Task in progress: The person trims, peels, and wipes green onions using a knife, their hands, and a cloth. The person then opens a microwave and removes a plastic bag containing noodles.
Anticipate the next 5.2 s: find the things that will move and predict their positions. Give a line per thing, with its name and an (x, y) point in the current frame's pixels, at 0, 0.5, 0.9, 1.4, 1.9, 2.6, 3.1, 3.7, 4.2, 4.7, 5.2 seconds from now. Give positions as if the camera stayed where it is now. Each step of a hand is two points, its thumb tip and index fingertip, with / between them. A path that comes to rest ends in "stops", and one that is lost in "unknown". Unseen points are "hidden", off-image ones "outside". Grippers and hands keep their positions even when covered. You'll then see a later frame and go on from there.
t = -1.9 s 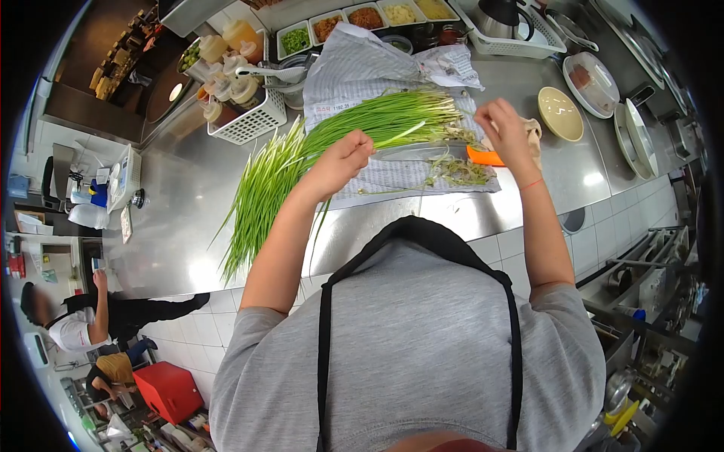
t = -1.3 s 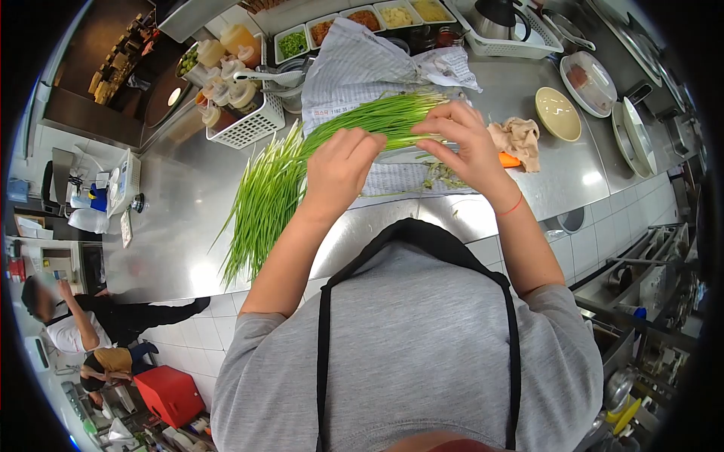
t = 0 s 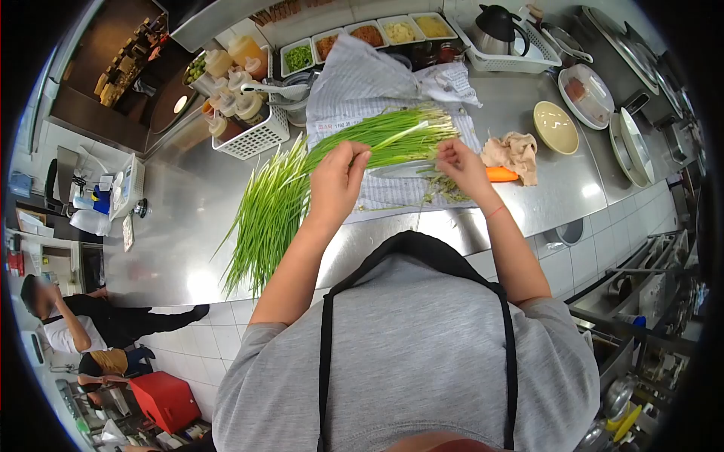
single green onion stalk: (379, 145) (382, 144) (371, 127) (383, 128) (384, 131) (389, 137) (400, 130) (390, 150) (383, 166) (365, 172) (365, 172)
black microwave door: (201, 8) (201, 8) (201, 8) (201, 8) (201, 8) hidden outside hidden hidden hidden hidden
left hand: (367, 156)/(362, 156) (369, 157)/(363, 155) (355, 142)/(352, 142) (365, 143)/(360, 142) (358, 144)/(354, 144) (357, 150)/(352, 147) (369, 146)/(365, 144) (355, 164)/(350, 158) (362, 180)/(357, 178) (361, 173)/(350, 152) (346, 191)/(340, 174)
right hand: (440, 157)/(442, 148) (443, 133)/(443, 131) (449, 153)/(449, 143) (436, 113)/(436, 97) unknown

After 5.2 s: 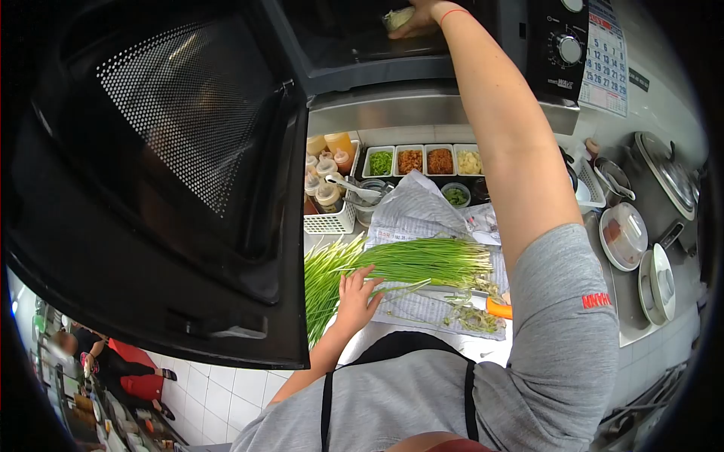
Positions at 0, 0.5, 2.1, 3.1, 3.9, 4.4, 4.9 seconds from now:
black microwave door: (170, 186) (170, 186) (170, 186) (338, 224) (383, 21) stops
plastic bag of noodles: (402, 20) (400, 26) (464, 99) (346, 329) (340, 330) (340, 331) (345, 328)
left hand: (381, 296)/(380, 281) (383, 265)/(385, 249) (405, 99)/(405, 99) (321, 343)/(320, 340) (324, 352)/(317, 342) (321, 346)/(319, 343) (322, 341)/(319, 340)
right hand: (396, 37)/(407, 10) (407, 26)/outside (504, 52)/(508, 56) (300, 344)/(271, 333) (438, 142)/(472, 97) (425, 232)/(429, 227) (374, 333)/(379, 331)

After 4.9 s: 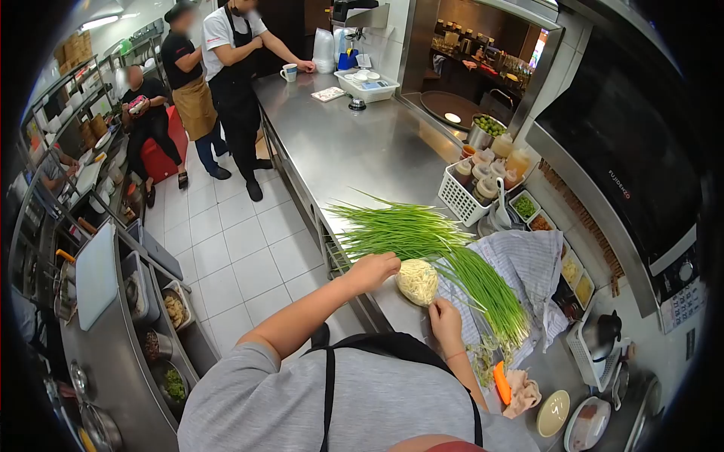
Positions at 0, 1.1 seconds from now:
plastic bag of noodles: (417, 281) (236, 153)
left hand: (397, 273)/(394, 270) (217, 152)/(217, 151)
right hand: (432, 305)/(434, 307) (260, 146)/(262, 148)

